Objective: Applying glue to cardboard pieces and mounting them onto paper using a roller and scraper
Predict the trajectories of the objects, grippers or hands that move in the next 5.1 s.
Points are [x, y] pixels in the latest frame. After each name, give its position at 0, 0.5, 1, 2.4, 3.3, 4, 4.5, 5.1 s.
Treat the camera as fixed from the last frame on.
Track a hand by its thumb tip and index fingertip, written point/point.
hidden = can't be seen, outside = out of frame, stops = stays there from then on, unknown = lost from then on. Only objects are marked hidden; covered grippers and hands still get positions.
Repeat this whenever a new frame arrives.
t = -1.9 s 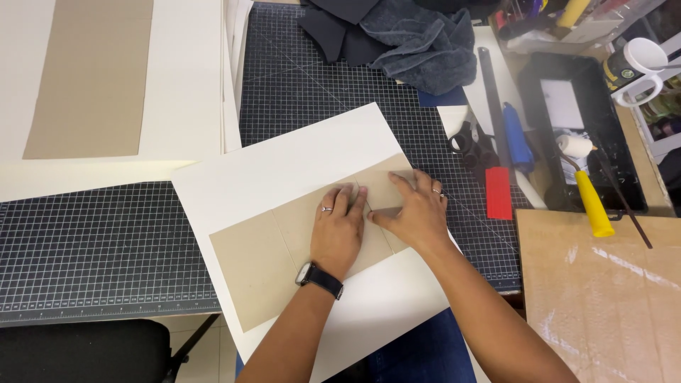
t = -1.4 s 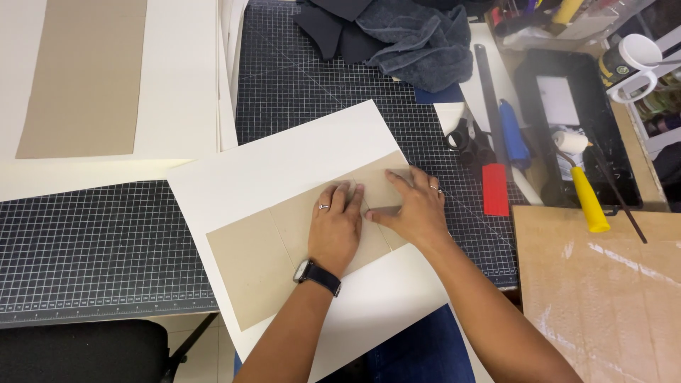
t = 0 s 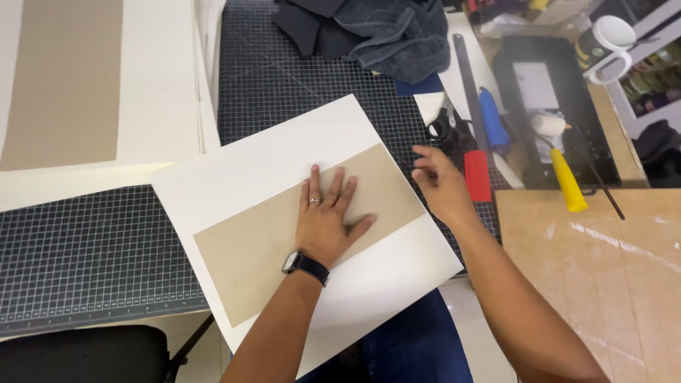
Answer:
white paper sheet with glued cardboard strip: [303, 232] [303, 232] [303, 232] [303, 232] [367, 149] [330, 185] [336, 175] [336, 175]
red plastic scraper: [477, 176] [477, 176] [477, 176] [477, 176] [478, 176] [502, 157] [314, 180] [315, 231]
left hand: [374, 221]/[354, 179] [374, 219]/[354, 180] [371, 224]/[355, 176] [394, 262]/[368, 210] [296, 212]/[310, 166] [257, 178]/[227, 161] [293, 221]/[286, 192] [290, 217]/[283, 190]
right hand: [416, 175]/[416, 149] [398, 188]/[395, 165] [392, 202]/[388, 163] [422, 225]/[373, 160] [473, 181]/[496, 173] [502, 165]/[514, 147] [318, 183]/[315, 182] [322, 235]/[317, 233]

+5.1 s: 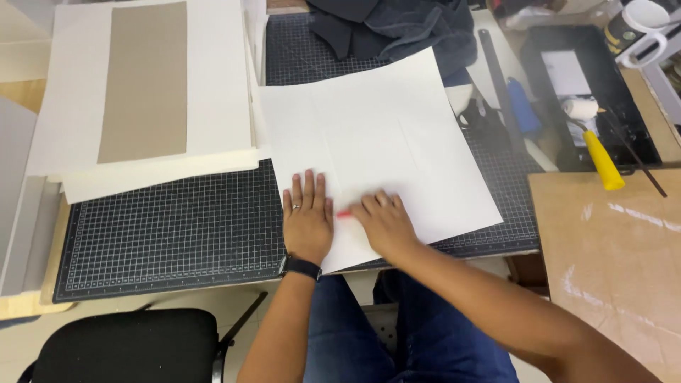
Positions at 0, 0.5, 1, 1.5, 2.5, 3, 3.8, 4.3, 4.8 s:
red plastic scraper: [352, 213] [364, 247] [454, 223] [408, 167] [449, 214] [413, 140] [381, 62] [382, 115] [361, 123]
left hand: [329, 200]/[321, 177] [329, 200]/[319, 177] [330, 202]/[321, 178] [390, 202]/[377, 175] [387, 154]/[371, 133] [388, 149]/[372, 128] [388, 148]/[373, 127] [387, 157]/[371, 132] [386, 158]/[372, 135]
right hand: [358, 216]/[354, 215] [369, 251]/[367, 249] [462, 227]/[456, 219] [409, 172]/[411, 171] [442, 219]/[454, 224] [410, 145]/[424, 150] [380, 70]/[390, 73] [393, 117]/[386, 117] [369, 130]/[366, 123]

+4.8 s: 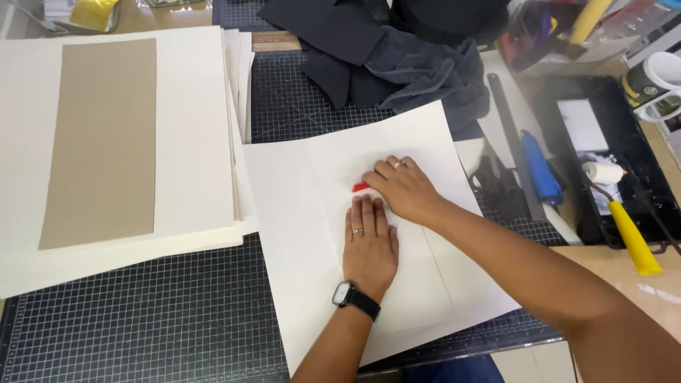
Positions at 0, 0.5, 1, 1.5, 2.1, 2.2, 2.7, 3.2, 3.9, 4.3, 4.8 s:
white paper sheet with glued cardboard strip: [375, 236] [375, 236] [375, 236] [375, 236] [375, 236] [375, 236] [375, 236] [372, 250] [387, 281] [388, 274] [388, 274]
red plastic scraper: [366, 186] [339, 179] [323, 167] [313, 146] [424, 191] [438, 230] [459, 276] [366, 171] [408, 183] [404, 221] [377, 155]
left hand: [394, 230]/[378, 201] [400, 239]/[380, 209] [401, 241]/[381, 214] [398, 240]/[380, 210] [382, 209]/[364, 180] [382, 211]/[364, 183] [386, 243]/[370, 212] [429, 354]/[418, 301] [392, 258]/[377, 227] [391, 240]/[373, 209] [392, 240]/[378, 209]
right hand: [374, 192]/[371, 182] [348, 186]/[342, 177] [332, 169]/[325, 163] [327, 148]/[318, 143] [428, 201]/[429, 190] [445, 241]/[445, 227] [458, 272]/[456, 261] [355, 166]/[363, 160] [415, 187]/[412, 184] [409, 225]/[408, 220] [379, 156]/[379, 150]

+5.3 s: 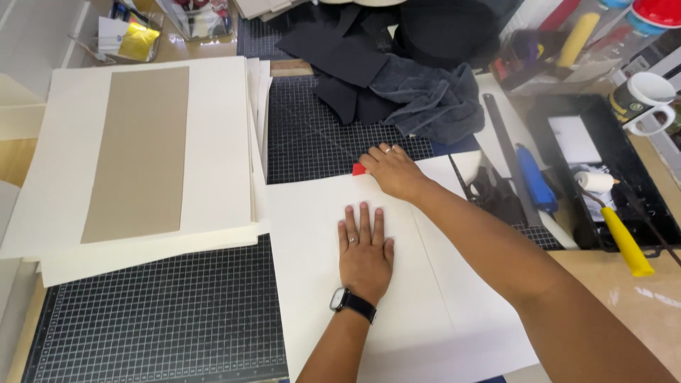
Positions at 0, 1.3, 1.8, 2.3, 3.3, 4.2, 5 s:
red plastic scraper: [364, 168] [336, 180] [340, 172] [329, 169] [378, 171] [371, 216] [337, 189]
left hand: [392, 239]/[379, 211] [389, 239]/[377, 215] [388, 238]/[376, 211] [390, 239]/[376, 214] [377, 236]/[359, 209] [354, 242]/[338, 214] [325, 235]/[315, 209]
right hand: [368, 171]/[363, 165] [341, 183]/[338, 177] [344, 176]/[343, 169] [337, 173]/[334, 168] [386, 173]/[384, 170] [382, 219]/[374, 215] [346, 194]/[340, 189]

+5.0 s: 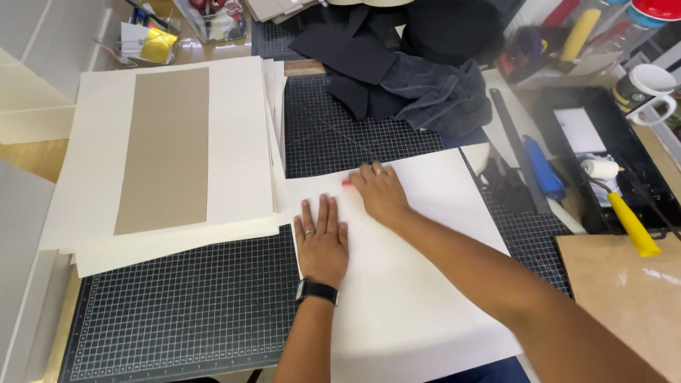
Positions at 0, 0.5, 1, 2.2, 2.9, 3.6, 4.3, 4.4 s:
red plastic scraper: [352, 182] [348, 196] [356, 222] [406, 221] [413, 231] [412, 208] [413, 205] [403, 183]
left hand: [344, 224]/[333, 200] [339, 225]/[327, 201] [339, 225]/[327, 201] [393, 242]/[381, 215] [395, 237]/[381, 211] [395, 239]/[384, 211] [398, 238]/[388, 212] [414, 242]/[406, 214]
right hand: [361, 186]/[355, 182] [357, 200]/[351, 197] [365, 224]/[361, 221] [416, 225]/[409, 222] [423, 234]/[418, 231] [422, 210]/[414, 207] [420, 207]/[416, 202] [408, 187]/[405, 181]

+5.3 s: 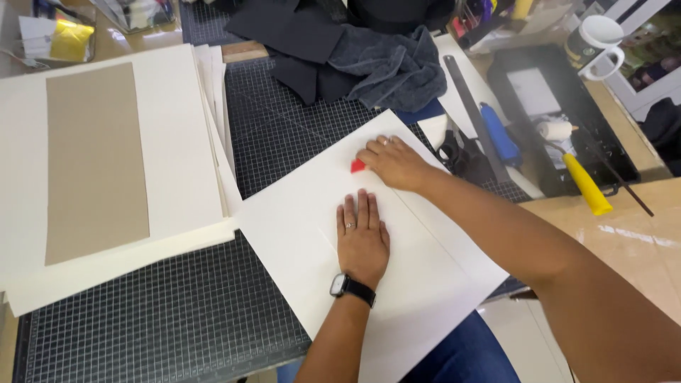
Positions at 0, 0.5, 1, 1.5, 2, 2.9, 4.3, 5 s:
red plastic scraper: [361, 164] [339, 140] [351, 206] [330, 211] [309, 204] [319, 224] [348, 146] [284, 175]
left hand: [382, 224]/[372, 197] [383, 225]/[373, 197] [314, 226]/[301, 201] [304, 226]/[288, 202] [303, 226]/[285, 203] stops
right hand: [367, 169]/[363, 159] [344, 143]/[341, 134] [359, 206]/[357, 202] [339, 209]/[335, 207] [316, 204]/[311, 201] [319, 235]/[331, 230] [355, 157]/[362, 147] [289, 189]/[295, 181]

